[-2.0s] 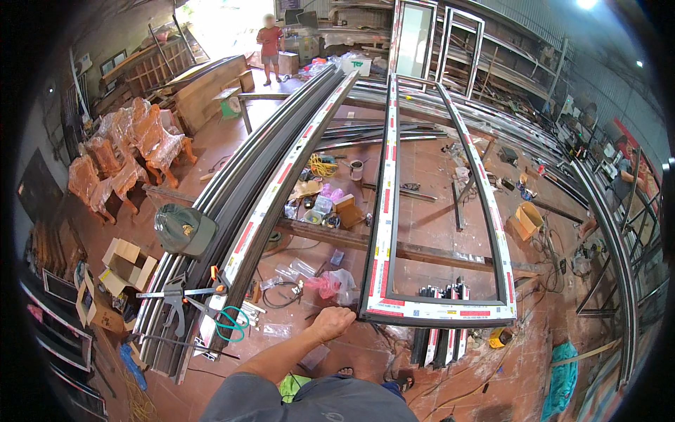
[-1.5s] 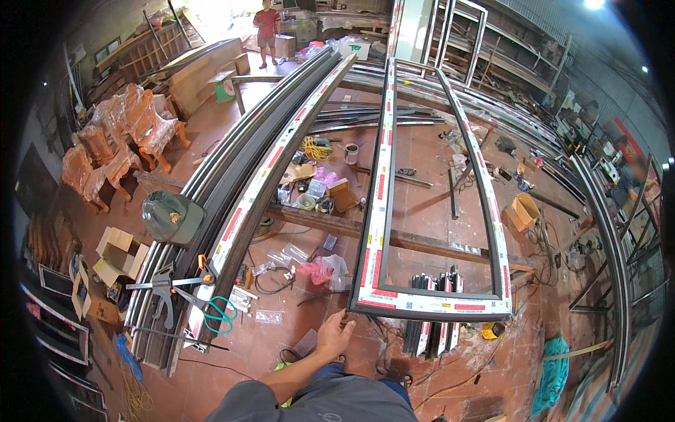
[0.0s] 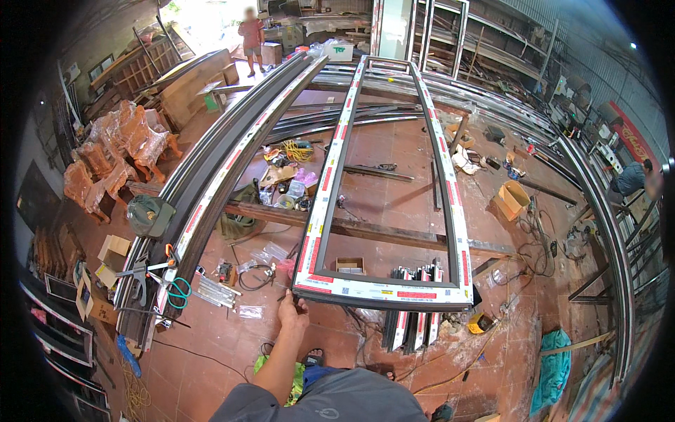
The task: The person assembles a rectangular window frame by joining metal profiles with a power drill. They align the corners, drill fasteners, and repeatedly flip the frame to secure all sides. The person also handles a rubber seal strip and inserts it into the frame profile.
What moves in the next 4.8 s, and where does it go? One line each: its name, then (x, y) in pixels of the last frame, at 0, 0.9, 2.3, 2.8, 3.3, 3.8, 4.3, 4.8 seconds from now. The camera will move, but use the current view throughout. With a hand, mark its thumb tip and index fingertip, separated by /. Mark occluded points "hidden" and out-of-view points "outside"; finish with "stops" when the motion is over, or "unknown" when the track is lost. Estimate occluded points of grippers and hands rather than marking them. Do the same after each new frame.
rectangular metal window frame with white and red film: (388, 185) (389, 184) (452, 247) (441, 228) (438, 230) (442, 235) (452, 247) (453, 248)
teal cordless power drill: (441, 413) (449, 408) (424, 353) (426, 355) (424, 357) (420, 357) (414, 354) (419, 354)
left hand: (286, 292)/(292, 293) (287, 307)/(277, 302) (423, 302)/(449, 278) (421, 307)/(445, 279) (424, 310)/(447, 281) (431, 304)/(445, 281) stops
right hand: (435, 385)/(444, 383) (443, 394)/(454, 391) (418, 355)/(432, 340) (421, 353)/(434, 340) (422, 353)/(434, 341) (415, 352)/(424, 339) (406, 352)/(422, 340) (416, 353)/(429, 338)

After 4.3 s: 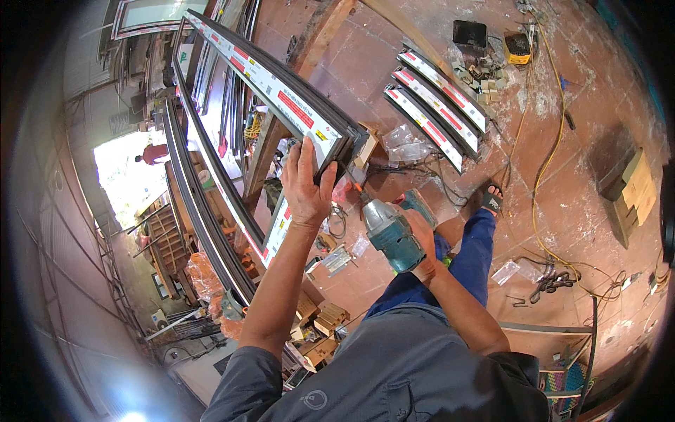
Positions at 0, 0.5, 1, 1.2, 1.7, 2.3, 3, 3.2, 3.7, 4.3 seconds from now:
rectangular metal window frame with white and red film: (251, 129) (252, 128) (235, 131) (236, 135) (239, 137) (251, 125) (250, 129) (229, 154) (224, 145) (212, 131)
teal cordless power drill: (393, 232) (393, 232) (406, 224) (408, 225) (403, 228) (388, 231) (477, 248) (514, 243) (558, 227) (563, 176)
left hand: (332, 167)/(306, 138) (332, 168)/(307, 137) (335, 167)/(309, 136) (336, 170)/(311, 141) (337, 169)/(312, 141) (329, 168)/(307, 138) (341, 163)/(309, 144) (341, 190)/(306, 162) (392, 155)/(379, 154) (372, 179)/(373, 174)
right hand: (382, 238)/(388, 208) (393, 230)/(386, 203) (388, 234)/(388, 218) (382, 239)/(392, 222) (391, 226)/(390, 209) (377, 237)/(385, 208) (485, 240)/(481, 236) (529, 252)/(517, 245) (537, 222)/(536, 218) (550, 182)/(553, 176)

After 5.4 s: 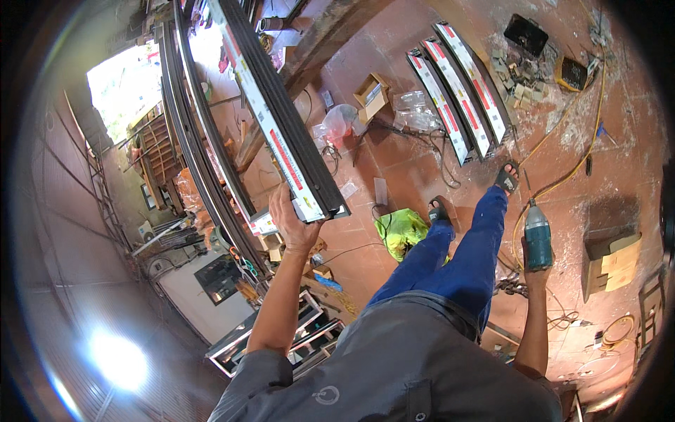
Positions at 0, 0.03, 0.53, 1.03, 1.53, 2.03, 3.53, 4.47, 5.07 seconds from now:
rectangular metal window frame with white and red film: (245, 116) (244, 115) (245, 123) (246, 128) (247, 131) (247, 132) (253, 137) (226, 166) (248, 124)
teal cordless power drill: (537, 237) (535, 236) (440, 241) (417, 233) (419, 234) (421, 239) (385, 158) (563, 170) (569, 162)
left hand: (328, 208)/(287, 183) (326, 208)/(287, 183) (320, 211)/(286, 188) (325, 212)/(289, 186) (328, 212)/(289, 185) (328, 213)/(289, 185) (317, 215)/(286, 194) (277, 232)/(260, 212) (294, 209)/(288, 190)
right hand: (524, 246)/(530, 239) (523, 246)/(529, 237) (430, 247)/(425, 215) (408, 250)/(400, 213) (406, 242)/(399, 214) (404, 240)/(399, 214) (416, 170)/(394, 141) (571, 160)/(570, 159) (581, 179)/(583, 183)

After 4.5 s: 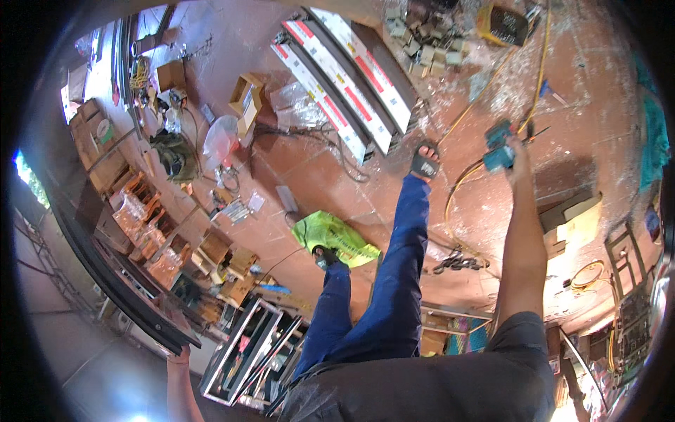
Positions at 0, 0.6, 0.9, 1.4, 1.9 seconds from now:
rectangular metal window frame with white and red film: (105, 276) (94, 243) (85, 247) (89, 221) (97, 213)
teal cordless power drill: (500, 148) (506, 133) (506, 133) (506, 133) hidden
left hand: (174, 325)/(155, 304) (168, 320)/(161, 288) (176, 304)/(178, 279) (175, 298)/(155, 271) (171, 286)/(171, 263)
right hand: (510, 136)/(507, 133) (525, 156)/(528, 157) (476, 189)/(474, 185) (175, 294)/(161, 234) (199, 255)/(211, 213)

